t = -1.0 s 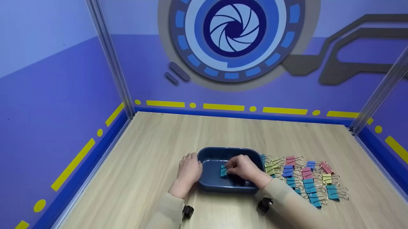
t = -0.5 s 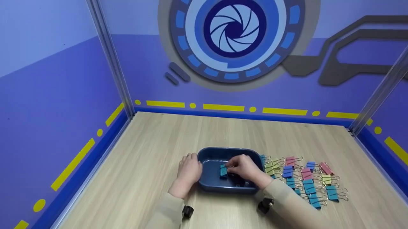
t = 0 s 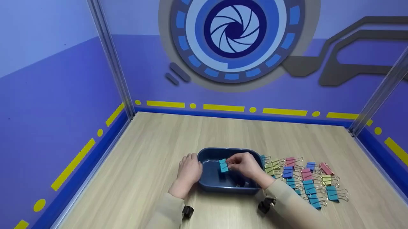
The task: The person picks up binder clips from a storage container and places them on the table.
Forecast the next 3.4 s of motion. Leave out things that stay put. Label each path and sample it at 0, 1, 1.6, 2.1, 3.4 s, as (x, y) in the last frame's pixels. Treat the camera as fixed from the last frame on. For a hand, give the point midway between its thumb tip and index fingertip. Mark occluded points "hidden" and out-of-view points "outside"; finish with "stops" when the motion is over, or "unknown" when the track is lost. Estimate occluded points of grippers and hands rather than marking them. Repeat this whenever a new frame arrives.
teal binder clip: (224, 165) (245, 160) (284, 169) (319, 186) (335, 210)
right hand: (229, 166) (252, 161) (289, 170) (324, 186) (341, 212)

